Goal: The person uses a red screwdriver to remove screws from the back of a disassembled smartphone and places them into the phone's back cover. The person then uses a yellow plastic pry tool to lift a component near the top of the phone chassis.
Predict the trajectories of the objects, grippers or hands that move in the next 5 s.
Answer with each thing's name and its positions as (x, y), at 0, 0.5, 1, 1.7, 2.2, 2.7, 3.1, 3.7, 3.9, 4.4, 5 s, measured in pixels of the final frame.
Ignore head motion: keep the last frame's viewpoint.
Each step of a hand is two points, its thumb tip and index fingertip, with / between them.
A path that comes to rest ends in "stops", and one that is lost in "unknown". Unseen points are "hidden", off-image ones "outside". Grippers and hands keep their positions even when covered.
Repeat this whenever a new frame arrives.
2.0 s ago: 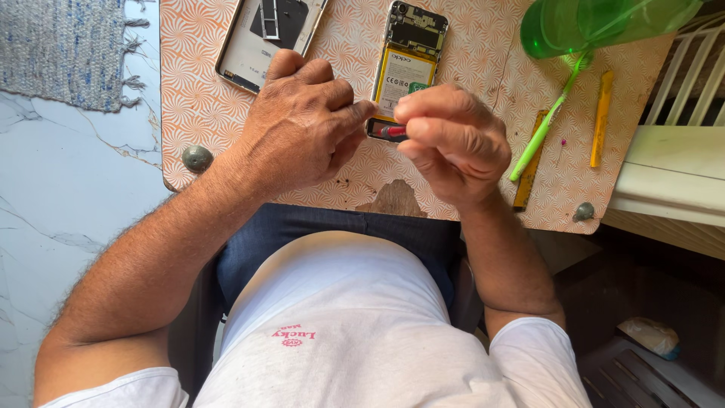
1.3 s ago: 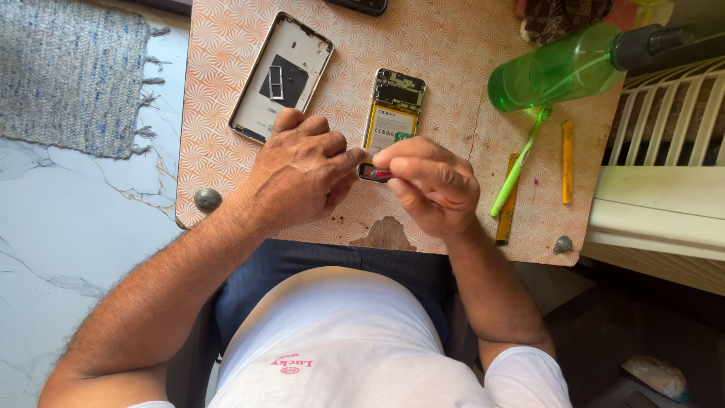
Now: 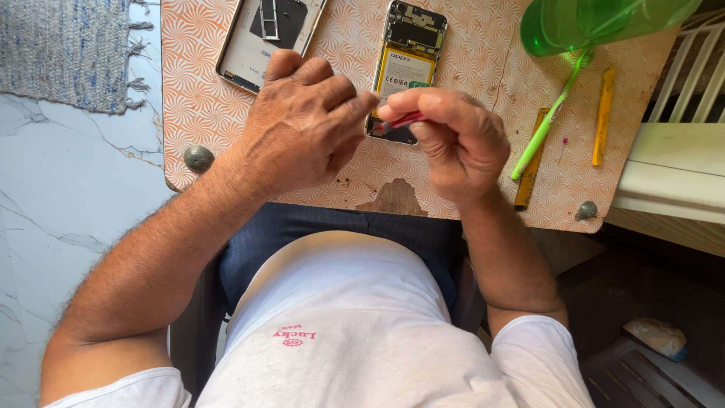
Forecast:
red screwdriver: (406, 119) (453, 103) (447, 103) (438, 107) (465, 116) (447, 142) (437, 141) (430, 146) (427, 143) (432, 149) (422, 155)
left hand: (356, 130)/(370, 96) (382, 137)/(405, 96) (390, 141)/(414, 106) (343, 48)/outside (325, 48)/(343, 25) (376, 141)/(381, 123) stops
right hand: (418, 128)/(423, 101) (469, 71)/(493, 37) (456, 91)/(476, 63) (450, 90)/(470, 56) (481, 118)/(516, 90) (457, 149)/(497, 127) (448, 149)/(486, 129) (433, 153)/(453, 140) (434, 149)/(458, 135) (437, 156)/(458, 142) (426, 168)/(434, 158)

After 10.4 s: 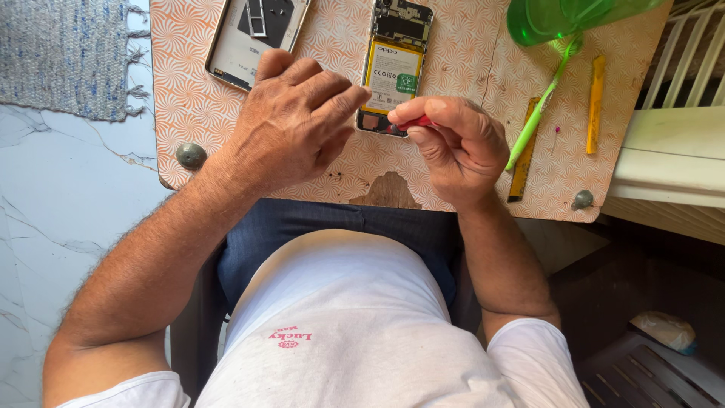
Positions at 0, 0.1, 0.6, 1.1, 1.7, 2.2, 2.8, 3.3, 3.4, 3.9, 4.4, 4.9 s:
red screwdriver: (413, 122) (420, 120) (447, 97) (450, 97) (451, 100) (448, 103) (449, 98) (448, 99) (449, 101) (449, 99) (453, 98) (455, 103)
left hand: (351, 125)/(368, 88) (355, 128)/(372, 87) (375, 136)/(407, 97) (388, 138)/(409, 98) (393, 141)/(410, 107) (292, 65)/outside (264, 31)/outside (256, 35)/(260, 26) (258, 30)/(262, 26) (248, 1)/outside (267, 40)/outside (261, 43)/(271, 30)
right hand: (414, 133)/(433, 104) (426, 131)/(449, 99) (458, 90)/(492, 59) (453, 73)/(487, 36) (455, 78)/(490, 42) (455, 82)/(488, 48) (457, 82)/(493, 50) (457, 89)/(493, 61) (458, 88)/(493, 62) (461, 89)/(495, 62) (462, 78)/(501, 43) (462, 94)/(499, 67)

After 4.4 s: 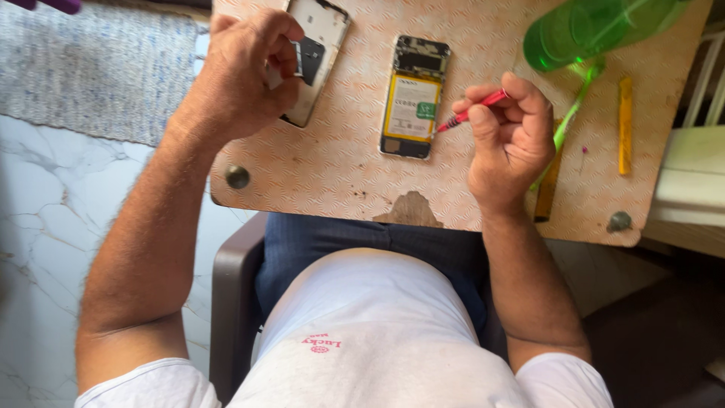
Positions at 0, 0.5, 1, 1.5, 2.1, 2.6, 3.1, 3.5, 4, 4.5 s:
red screwdriver: (466, 113) (469, 119) (505, 133) (494, 123) (497, 131) (453, 138) (451, 138) (422, 138) (422, 141) (416, 138)
left hand: (299, 72)/(312, 29) (294, 75)/(303, 63) (375, 162)/(377, 145) (371, 164)/(375, 151) (392, 143)/(382, 123) (383, 150)/(390, 133) stops
right hand: (473, 94)/(509, 61) (475, 110)/(510, 83) (509, 123)/(566, 96) (503, 125)/(540, 90) (518, 135)/(527, 117) (461, 153)/(499, 128) (457, 150)/(492, 124) (416, 164)/(435, 145) (424, 165)/(430, 148) (423, 156)/(428, 139)

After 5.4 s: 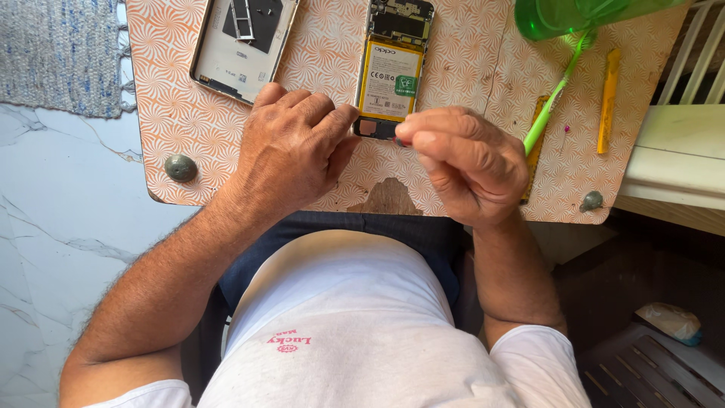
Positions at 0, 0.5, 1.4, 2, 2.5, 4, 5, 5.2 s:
red screwdriver: (404, 142) (413, 136) (405, 143) (409, 146) (405, 145) (405, 149) (464, 93) (436, 128)
left hand: (353, 139)/(349, 113) (352, 140)/(348, 114) (355, 139)/(350, 114) (355, 138)/(352, 113) (356, 140)/(351, 114) (355, 141)/(351, 116) (368, 136)/(361, 123) (359, 142)/(353, 115)
right hand: (413, 157)/(418, 145) (421, 148)/(428, 130) (412, 159)/(417, 144) (411, 157)/(420, 135) (412, 158)/(417, 143) (409, 163)/(416, 147) (497, 89)/(532, 57) (457, 133)/(483, 103)

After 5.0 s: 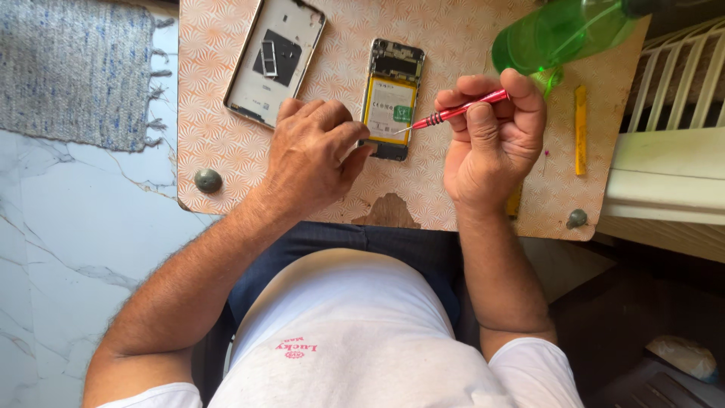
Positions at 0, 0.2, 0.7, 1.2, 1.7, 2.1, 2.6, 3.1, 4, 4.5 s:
red screwdriver: (450, 112) (427, 141) (423, 153) (426, 150) (421, 152) (434, 148) (419, 150) (419, 151) (404, 157) (416, 154)
left hand: (370, 151)/(364, 139) (362, 158)/(357, 134) (356, 165)/(332, 164) (357, 164)/(334, 163) (355, 162)/(333, 164) (370, 159)/(372, 125) (368, 158)/(360, 133) (367, 159)/(358, 140) stops
right hand: (476, 108)/(503, 82) (445, 145)/(464, 118) (434, 159)/(448, 140) (440, 158)/(459, 135) (434, 158)/(451, 137) (450, 154)/(471, 130) (432, 155)/(447, 131) (431, 156)/(448, 132) (407, 170)/(417, 152) (425, 161)/(440, 140)

